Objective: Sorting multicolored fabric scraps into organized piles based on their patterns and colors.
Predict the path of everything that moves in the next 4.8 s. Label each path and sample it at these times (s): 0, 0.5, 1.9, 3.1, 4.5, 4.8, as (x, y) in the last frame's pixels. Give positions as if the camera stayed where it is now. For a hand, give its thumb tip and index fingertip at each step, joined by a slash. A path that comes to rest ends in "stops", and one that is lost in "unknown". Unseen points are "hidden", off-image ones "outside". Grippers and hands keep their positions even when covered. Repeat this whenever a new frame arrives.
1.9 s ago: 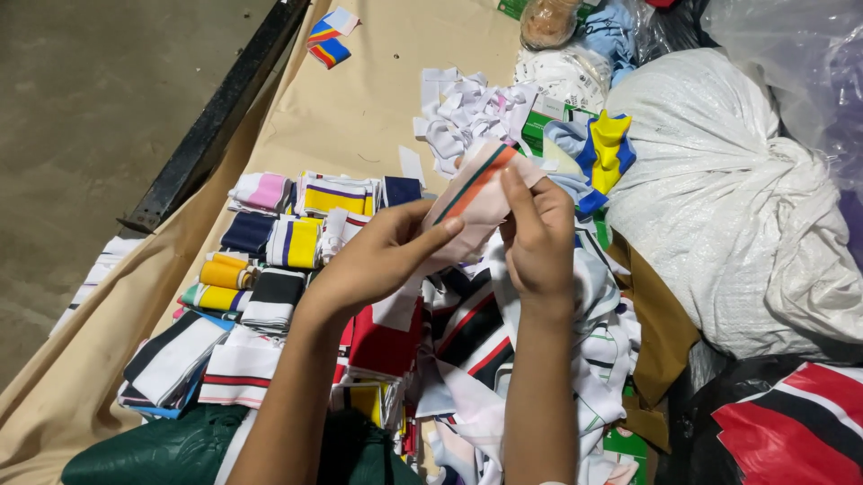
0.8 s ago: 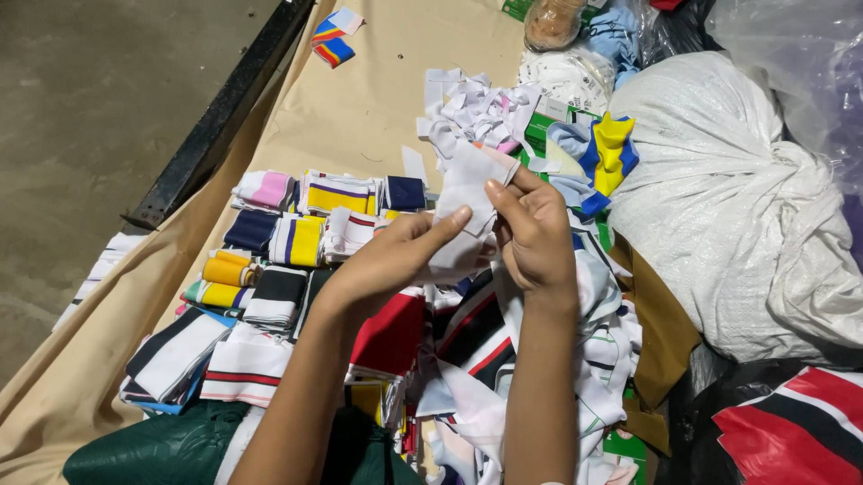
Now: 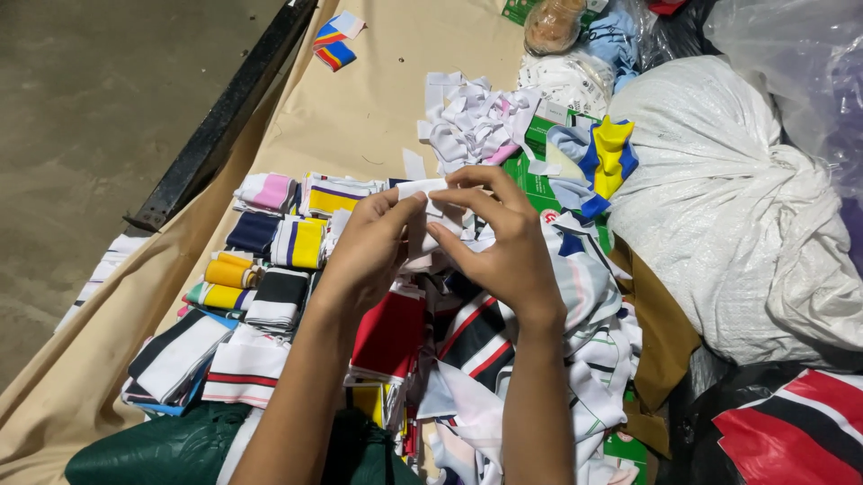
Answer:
pale pink fabric strip with orange and green stripes: (429, 213) (426, 214) (412, 206) (412, 202) (421, 193) (411, 223)
left hand: (429, 198)/(441, 207) (418, 190)/(431, 198) (397, 176)/(396, 165) (393, 179)/(378, 163) (265, 160)/(274, 126) (325, 150)/(360, 116)
right hand: (430, 224)/(432, 194) (438, 218)/(438, 218) (444, 268)/(440, 263) (453, 243)/(442, 231) (615, 192)/(594, 158) (516, 183)/(500, 175)

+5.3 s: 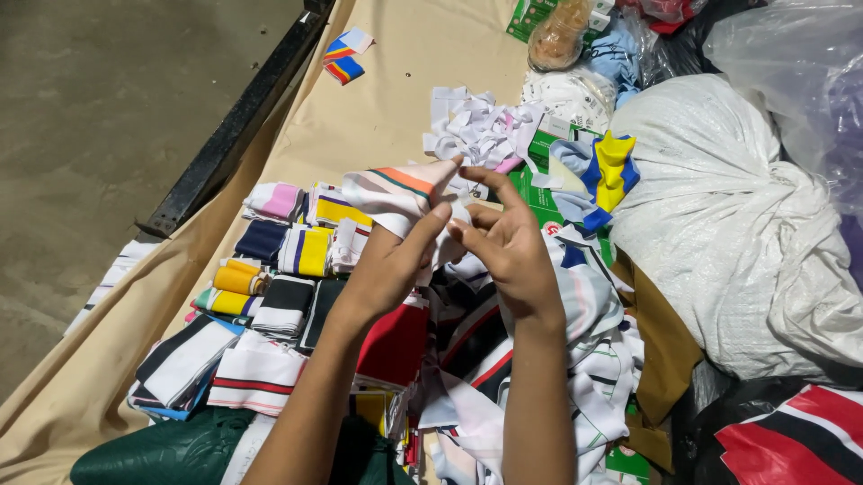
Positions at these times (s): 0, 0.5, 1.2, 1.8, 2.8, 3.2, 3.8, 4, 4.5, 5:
pale pink fabric strip with orange and green stripes: (402, 195) (423, 198) (403, 243) (381, 215) (427, 218) (436, 213) (447, 219) (451, 222) (461, 228) (476, 244)
left hand: (448, 212)/(454, 166) (414, 211)/(418, 187) (317, 156)/(363, 142) (198, 194)/(226, 158) (418, 223)/(443, 176) (427, 229)/(441, 177) (439, 249)/(458, 195) (443, 247)/(446, 220) (452, 246)/(467, 182) (490, 273)/(477, 262)
right hand: (451, 220)/(464, 175) (480, 225)/(473, 207) (526, 220)/(535, 188) (564, 229)/(579, 214) (442, 220)/(451, 186) (438, 223)/(451, 190) (440, 226)/(452, 220) (450, 227)/(455, 218) (484, 213)/(491, 205) (513, 224)/(519, 212)

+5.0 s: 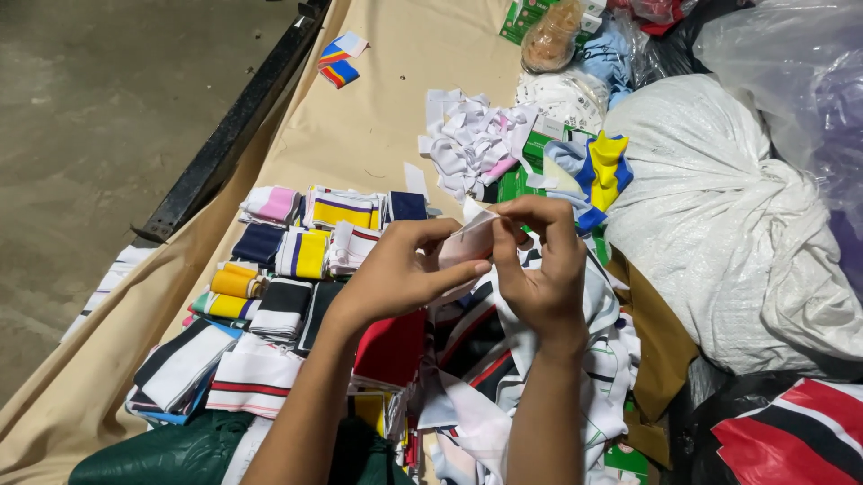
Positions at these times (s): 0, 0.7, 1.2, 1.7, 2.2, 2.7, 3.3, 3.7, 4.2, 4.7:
pale pink fabric strip with orange and green stripes: (468, 242) (493, 257) (490, 248) (402, 231) (396, 210) (446, 212) (444, 206) (417, 207) (404, 207) (427, 197)
left hand: (483, 271)/(469, 261) (484, 308)/(475, 260) (496, 283)/(513, 294) (383, 200)/(405, 192) (398, 177)/(395, 150) (453, 214)/(458, 169) (447, 243)/(435, 169) (424, 207)/(410, 185) (417, 202)/(406, 185) (433, 210)/(423, 180)
right hand: (504, 222)/(509, 210) (551, 215)/(556, 216) (557, 196)/(563, 182) (424, 253)/(414, 221) (418, 212)/(427, 172) (452, 207)/(438, 207) (454, 190)/(455, 197) (431, 205)/(439, 208) (421, 210)/(428, 214) (445, 194)/(439, 194)

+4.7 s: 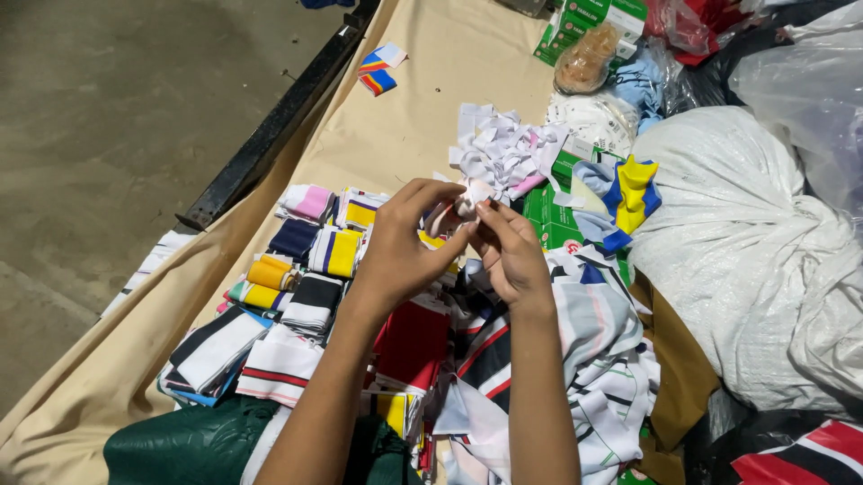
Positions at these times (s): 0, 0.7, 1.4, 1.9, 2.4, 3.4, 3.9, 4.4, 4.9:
pale pink fabric strip with orange and green stripes: (461, 207) (480, 222) (467, 190) (436, 204) (340, 174) hidden hidden (337, 206) (337, 206)
white fabric scrap with navy trim: hidden hidden hidden hidden hidden hidden hidden (522, 234) (550, 260)
left hand: (469, 220)/(462, 190) (471, 221)/(467, 222) (462, 210)/(462, 199) (434, 211)/(426, 200) (384, 168)/(389, 160) (375, 165)/(390, 166) (392, 168)/(402, 168) (539, 262)/(531, 250) (553, 299)/(534, 263)
right hand: (477, 206)/(471, 205) (505, 217)/(492, 203) (466, 196)/(461, 202) (436, 207)/(442, 193) (339, 173)/(333, 149) (270, 211)/(277, 217) (273, 182)/(268, 170) (519, 250)/(526, 222) (560, 252)/(552, 249)

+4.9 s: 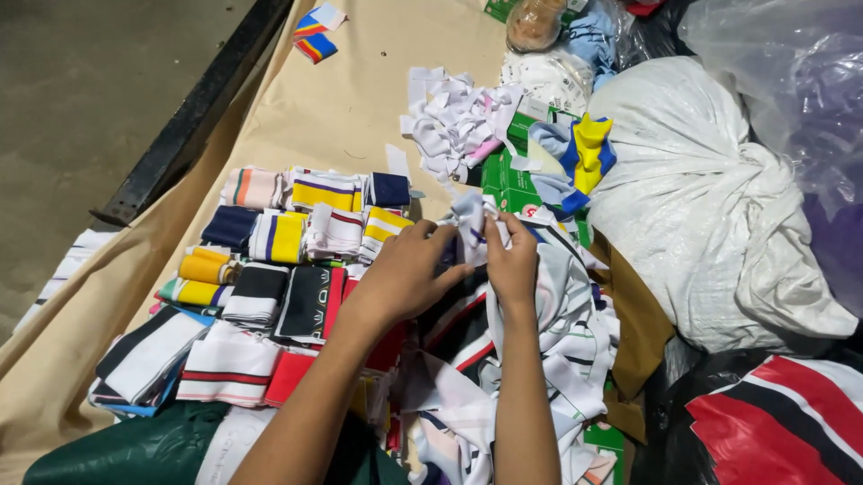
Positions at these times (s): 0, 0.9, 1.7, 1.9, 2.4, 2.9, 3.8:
white fabric scrap with navy trim: (475, 226) (488, 230) (462, 249) (464, 255) (473, 240) (491, 248) (481, 261)
left hand: (473, 266)/(457, 231) (478, 313)/(464, 266) (476, 318)/(471, 270) (473, 336)/(462, 322) (476, 273)/(458, 214) (484, 278)/(472, 238) (469, 284)/(456, 269)
right hand: (488, 216)/(481, 214) (531, 236)/(540, 232) (486, 262)/(485, 269) (475, 257)/(471, 251) (493, 232)/(488, 221) (515, 244)/(527, 243) (502, 244)/(485, 250)

